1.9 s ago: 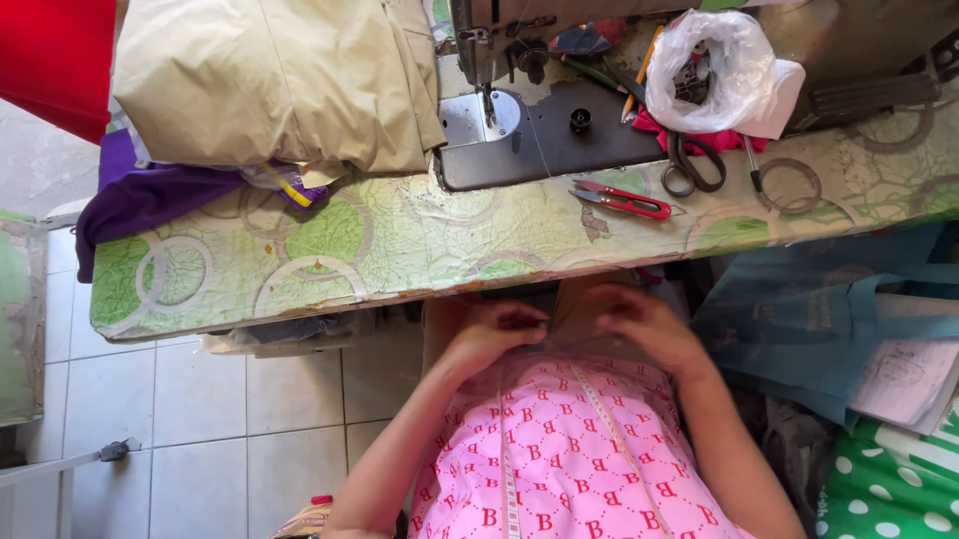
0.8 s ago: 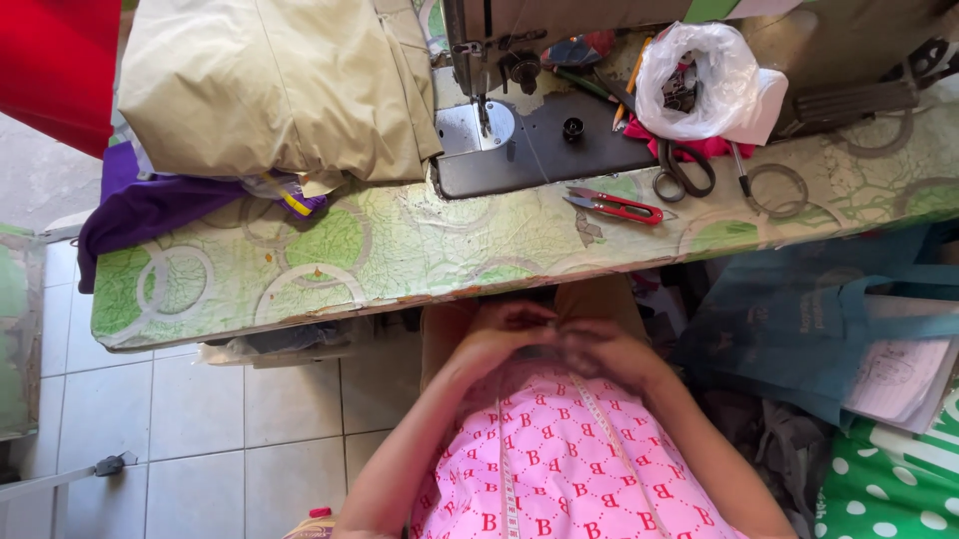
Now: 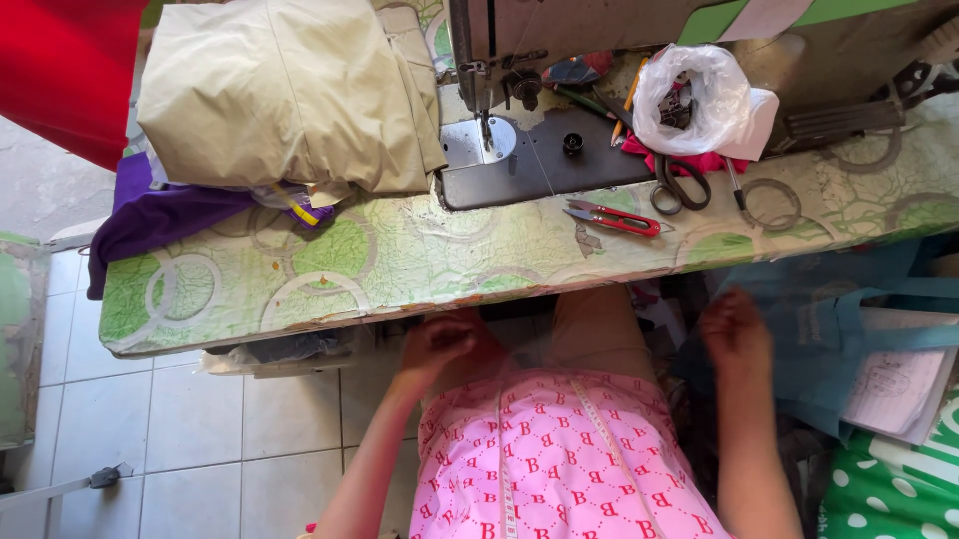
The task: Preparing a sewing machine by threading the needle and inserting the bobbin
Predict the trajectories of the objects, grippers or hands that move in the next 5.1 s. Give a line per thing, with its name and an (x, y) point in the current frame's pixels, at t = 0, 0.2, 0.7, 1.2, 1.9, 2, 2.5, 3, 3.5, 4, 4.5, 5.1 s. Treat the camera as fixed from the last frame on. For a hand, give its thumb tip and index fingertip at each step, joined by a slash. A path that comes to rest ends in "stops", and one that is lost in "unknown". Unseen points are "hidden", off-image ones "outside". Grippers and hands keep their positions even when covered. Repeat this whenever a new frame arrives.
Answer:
small metal bobbin: hidden hidden hidden (524, 326) (516, 327) (512, 328) (518, 329) (555, 326) (559, 331) (540, 331) (513, 326) (509, 325)
left hand: (487, 335)/(475, 320) (529, 352)/(524, 333) (505, 349)/(498, 330) (529, 339)/(527, 319) (522, 338)/(522, 319) (520, 339)/(519, 319) (523, 342)/(523, 322) (559, 340)/(558, 320) (561, 341)/(562, 321) (547, 338)/(547, 320) (525, 334)/(521, 318) (517, 333)/(515, 315)
right hand: (722, 302)/(716, 292) (636, 308)/(631, 300) (679, 296)/(675, 286) (675, 302)/(668, 291) (686, 300)/(678, 296) (758, 285)/(752, 285) (650, 314)/(647, 300) (580, 360)/(573, 340) (579, 337)/(579, 320) (670, 296)/(670, 286) (730, 293)/(732, 295) (743, 287)/(742, 286)

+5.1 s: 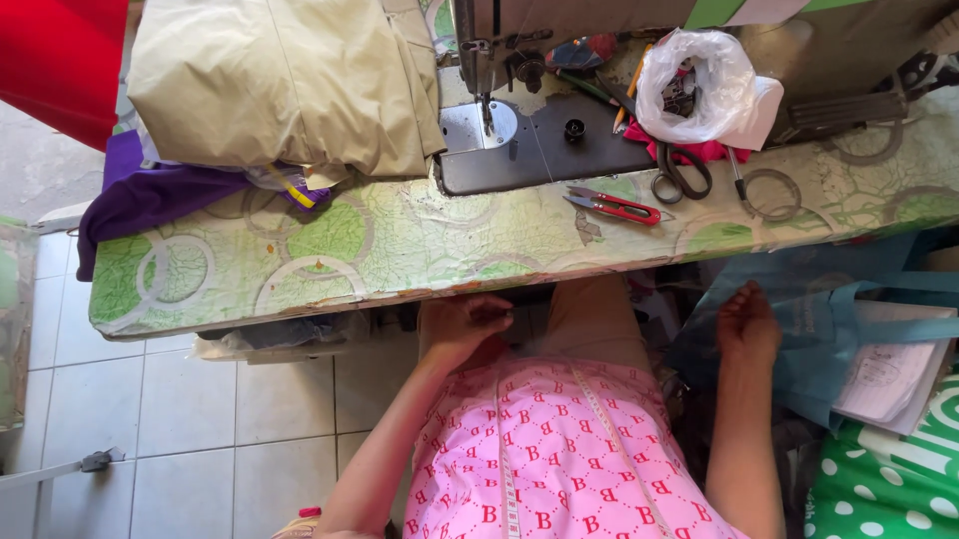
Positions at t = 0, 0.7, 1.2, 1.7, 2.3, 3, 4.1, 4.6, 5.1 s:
small metal bobbin: (505, 313) (526, 309) (540, 306) (561, 311) (561, 311) (552, 313) (551, 349) (519, 228) (514, 219)
wad of pale thread: hidden hidden hidden hidden hidden hidden hidden (635, 315) (580, 347)
left hand: (513, 321)/(510, 303) (536, 319)/(534, 301) (546, 316)/(546, 297) (563, 320)/(565, 301) (563, 321)/(565, 303) (556, 322)/(558, 302) (546, 352)/(553, 333) (522, 234)/(521, 224) (607, 396)/(618, 294)
right hand: (738, 279)/(737, 279) (745, 285)/(743, 294) (660, 293)/(653, 292) (571, 327)/(566, 312) (565, 328)/(567, 307) (570, 335)/(566, 317) (684, 301)/(677, 297) (633, 329)/(634, 328) (586, 361)/(580, 360)

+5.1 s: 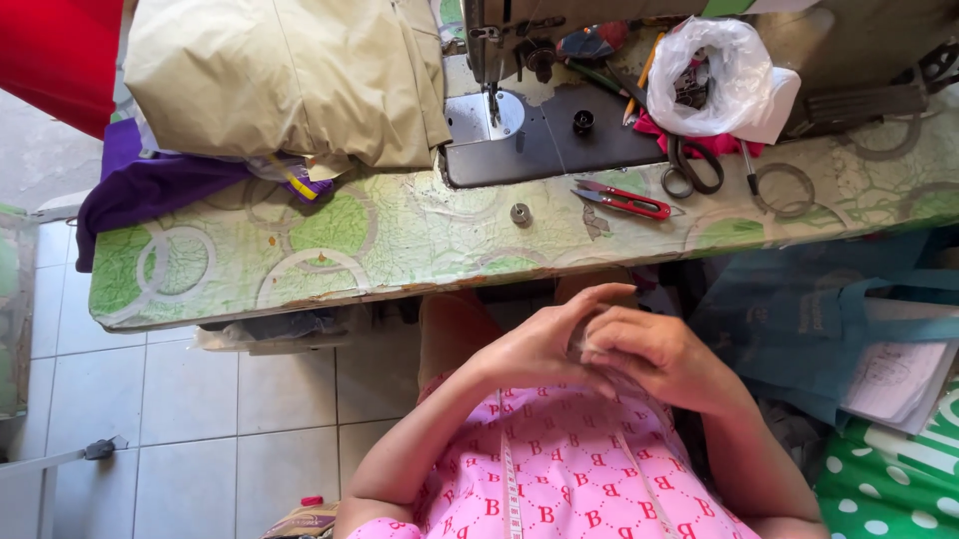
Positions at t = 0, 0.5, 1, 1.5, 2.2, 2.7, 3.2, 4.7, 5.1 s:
red thread snips: (622, 201) (615, 195) (595, 225) (555, 234) (559, 228) (560, 229) (656, 203) stops
wad of pale thread: (586, 343) (522, 329) (518, 315) (521, 320) (519, 322) (521, 326) (536, 306) hidden hidden
left hand: (613, 394)/(625, 291) (520, 318)/(532, 329) (528, 312)/(539, 327) (531, 316)/(540, 331) (530, 318)/(537, 334) (530, 323)/(539, 337) (523, 260)/(537, 297) (640, 312)/(676, 278) (572, 312)/(587, 294)
right hand: (592, 358)/(585, 356) (618, 216)/(624, 186) (586, 229)/(583, 208) (568, 228)/(571, 236) (578, 223)/(577, 225) (567, 225)/(573, 225) (621, 285)/(616, 225) (746, 256)/(751, 254) (726, 275)/(743, 251)

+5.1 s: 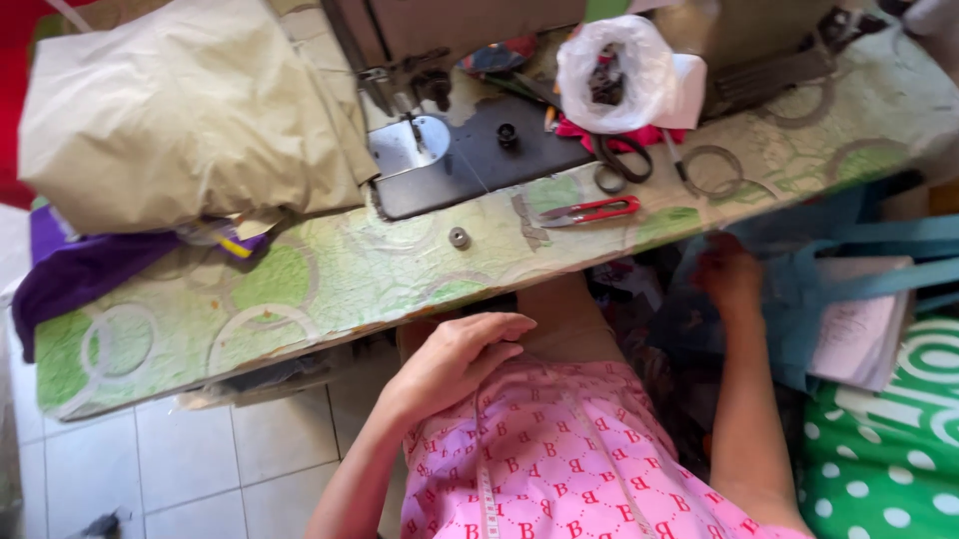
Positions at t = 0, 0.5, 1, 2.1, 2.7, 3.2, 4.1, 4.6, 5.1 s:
small metal bobbin: (458, 238) (458, 238) hidden (491, 211) (520, 239) (513, 228) (517, 223) (518, 205) (547, 212)
left hand: (518, 344)/(531, 322) (427, 274)/(423, 252) (436, 270)/(426, 242) (471, 205)/(479, 194) (507, 230)/(507, 218) (497, 221)/(501, 193) (496, 206)/(504, 195) (517, 210)/(507, 190) (540, 215)/(530, 194)
right hand: (687, 261)/(700, 234) (711, 244)/(718, 221) (460, 251)/(453, 235) (596, 165)/(595, 118) (504, 209)/(509, 210) (532, 191)/(537, 192) (519, 237)/(527, 239) (530, 220)/(535, 226) (535, 175)/(540, 184)

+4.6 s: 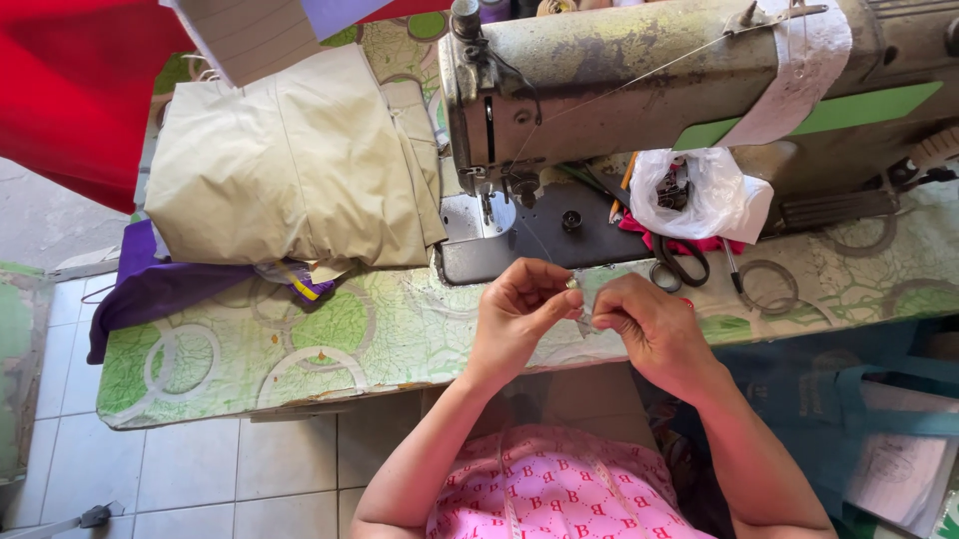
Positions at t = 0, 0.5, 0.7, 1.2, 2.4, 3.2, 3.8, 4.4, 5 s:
small metal bobbin: (574, 284) (604, 298) (602, 299) (655, 308) hidden hidden hidden hidden hidden
thin sewing machine thread: (535, 235) (535, 235) (535, 235) (535, 235) (535, 235) (535, 235) (535, 235) (535, 235) (513, 202)
left hand: (579, 297)/(571, 275) (603, 310)/(595, 286) (603, 310)/(600, 289) (656, 321)/(667, 312) (494, 306)/(480, 275) (489, 305)/(478, 276) (495, 296)/(492, 273) (463, 250)/(469, 239) (529, 233)/(519, 203)
right hand: (593, 312)/(595, 317) (603, 271)/(606, 279) (612, 273)/(616, 272) (650, 318)/(641, 298) (950, 130)/(953, 126) (910, 162)/(934, 129) outside (878, 303)/(884, 305) (878, 303)/(900, 316)

